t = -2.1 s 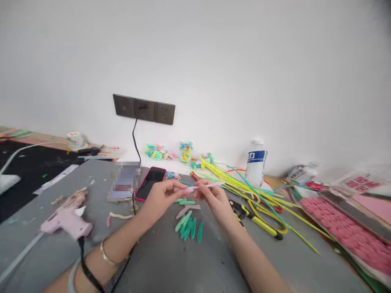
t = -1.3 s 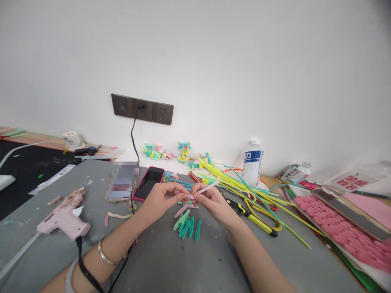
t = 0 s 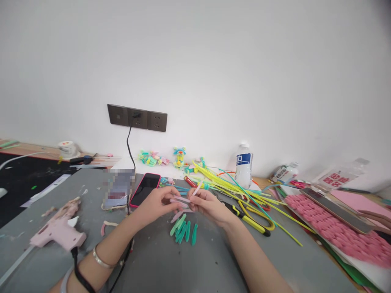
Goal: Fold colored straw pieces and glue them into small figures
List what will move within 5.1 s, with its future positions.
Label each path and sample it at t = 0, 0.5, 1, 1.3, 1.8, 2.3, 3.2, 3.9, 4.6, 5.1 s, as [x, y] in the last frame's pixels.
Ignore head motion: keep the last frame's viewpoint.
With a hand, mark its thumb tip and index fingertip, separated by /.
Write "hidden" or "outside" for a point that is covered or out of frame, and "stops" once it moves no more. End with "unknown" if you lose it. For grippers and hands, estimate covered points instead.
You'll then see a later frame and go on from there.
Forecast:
pink pipe cleaner: [190, 199] [187, 196] [188, 203] [189, 211] [189, 210] [192, 197] [186, 201] [184, 198] [180, 194] [182, 198]
left hand: [183, 206]/[181, 203] [181, 195]/[180, 201] [186, 208]/[181, 216] [189, 229]/[182, 233] [188, 227]/[182, 231] [184, 204]/[183, 214] [180, 192]/[176, 200] [184, 199]/[182, 198] [180, 190]/[180, 197] [183, 195]/[181, 204]
right hand: [190, 198]/[191, 202] [183, 198]/[184, 199] [185, 207]/[187, 205] [186, 220]/[188, 218] [187, 210]/[191, 207] [187, 197]/[193, 200] [182, 201]/[185, 203] [183, 197]/[187, 204] [182, 197]/[184, 196] [182, 200]/[184, 201]

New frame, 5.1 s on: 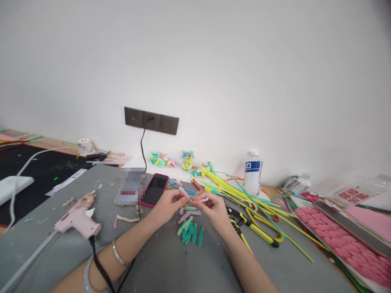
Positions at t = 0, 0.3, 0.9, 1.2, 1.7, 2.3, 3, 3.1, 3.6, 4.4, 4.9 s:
pink pipe cleaner: [192, 199] [195, 206] [196, 224] [196, 220] [196, 216] [194, 201] [190, 195] [191, 197] [192, 198] [195, 221] [196, 209]
left hand: [193, 196]/[190, 205] [199, 212]/[194, 220] [201, 235]/[196, 238] [201, 231]/[195, 236] [201, 217]/[197, 225] [197, 201]/[193, 212] [192, 196]/[187, 203] [193, 197]/[187, 204] [193, 197]/[189, 206] [200, 230]/[194, 236] [200, 213]/[196, 222]
right hand: [192, 201]/[194, 203] [194, 208]/[195, 210] [196, 216]/[193, 216] [198, 212]/[190, 208] [195, 203]/[197, 208] [199, 196]/[199, 197] [192, 201]/[193, 202] [191, 201]/[193, 200] [193, 203]/[194, 205] [196, 221]/[195, 221] [195, 203]/[195, 199]

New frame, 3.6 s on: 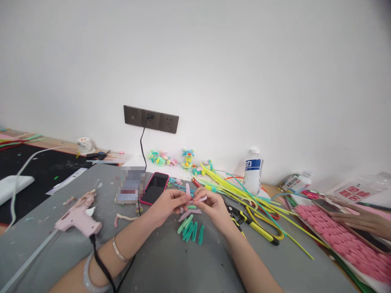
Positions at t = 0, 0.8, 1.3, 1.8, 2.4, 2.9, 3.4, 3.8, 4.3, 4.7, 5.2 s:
pink pipe cleaner: [192, 196] [195, 219] [196, 208] [195, 201] [195, 200] [194, 199] [194, 198] [191, 195] stops
left hand: [193, 196]/[189, 205] [200, 228]/[194, 234] [200, 211]/[196, 220] [194, 204]/[195, 217] [195, 200]/[198, 215] [197, 201]/[194, 215] [196, 202]/[195, 215] [195, 197]/[194, 207] [194, 198]/[192, 210] [193, 200]/[186, 215] [192, 201]/[185, 214]
right hand: [193, 201]/[194, 204] [196, 220]/[195, 219] [195, 201]/[195, 197] [197, 196]/[201, 196] [195, 198]/[197, 196] [196, 194]/[194, 199] [196, 194]/[194, 197] [193, 195]/[192, 194] [192, 195]/[192, 193] [190, 197]/[190, 194] [191, 198]/[191, 196]

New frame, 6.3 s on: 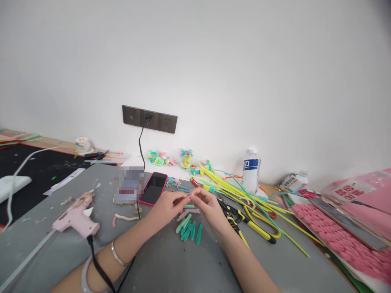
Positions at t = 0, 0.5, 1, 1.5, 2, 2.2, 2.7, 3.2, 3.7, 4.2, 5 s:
pink pipe cleaner: [188, 197] [188, 196] [181, 204] stops
blue pipe cleaner: hidden hidden [191, 192] [187, 193] [194, 186] [202, 193] [207, 186] [204, 189] [202, 192] [203, 193] [203, 195]
left hand: [189, 198]/[183, 210] [190, 196]/[189, 204] [182, 193]/[183, 202] [173, 200]/[181, 195] [180, 186]/[185, 187] [186, 194]/[191, 195] [186, 211]/[183, 214] [186, 199]/[185, 196] [186, 196]/[185, 196] [187, 193]/[183, 192] [188, 193]/[184, 192]
right hand: [191, 195]/[190, 198] [192, 194]/[190, 196] [201, 188]/[196, 190] [198, 195]/[195, 197] [202, 186]/[201, 183] [197, 192]/[191, 193] [214, 179]/[203, 185] [202, 186]/[201, 189] [198, 188]/[199, 192] [197, 190]/[203, 195] [194, 193]/[202, 197]

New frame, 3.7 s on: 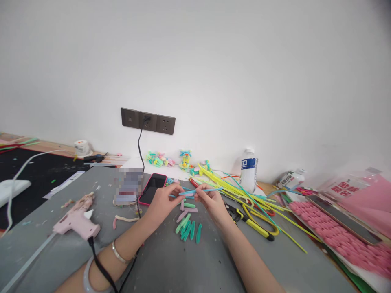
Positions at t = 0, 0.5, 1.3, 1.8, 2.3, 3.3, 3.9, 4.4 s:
right hand: [197, 188]/[197, 192] [196, 190]/[202, 195] [193, 192]/[201, 197] [192, 194]/[198, 196] [192, 195]/[197, 197] [191, 197]/[194, 197] [195, 198]/[194, 202] [197, 204]/[197, 209]

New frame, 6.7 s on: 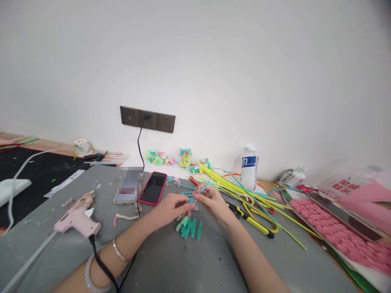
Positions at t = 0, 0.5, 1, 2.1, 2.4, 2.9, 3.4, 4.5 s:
blue pipe cleaner: [197, 195] [196, 192] [196, 192] [189, 197] [191, 197] [193, 203] [194, 209] [194, 196]
left hand: [195, 204]/[191, 217] [189, 198]/[191, 210] [187, 192]/[189, 201] [190, 192]/[187, 195] [192, 196]/[189, 197] [194, 206]/[186, 199] [197, 218]/[180, 205] [193, 203]/[189, 200]
right hand: [194, 194]/[197, 193] [196, 192]/[197, 191] [193, 193]/[194, 193] [187, 198]/[191, 201] [190, 199]/[194, 200] [193, 207]/[195, 206] [193, 211]/[195, 208] [192, 195]/[195, 195]

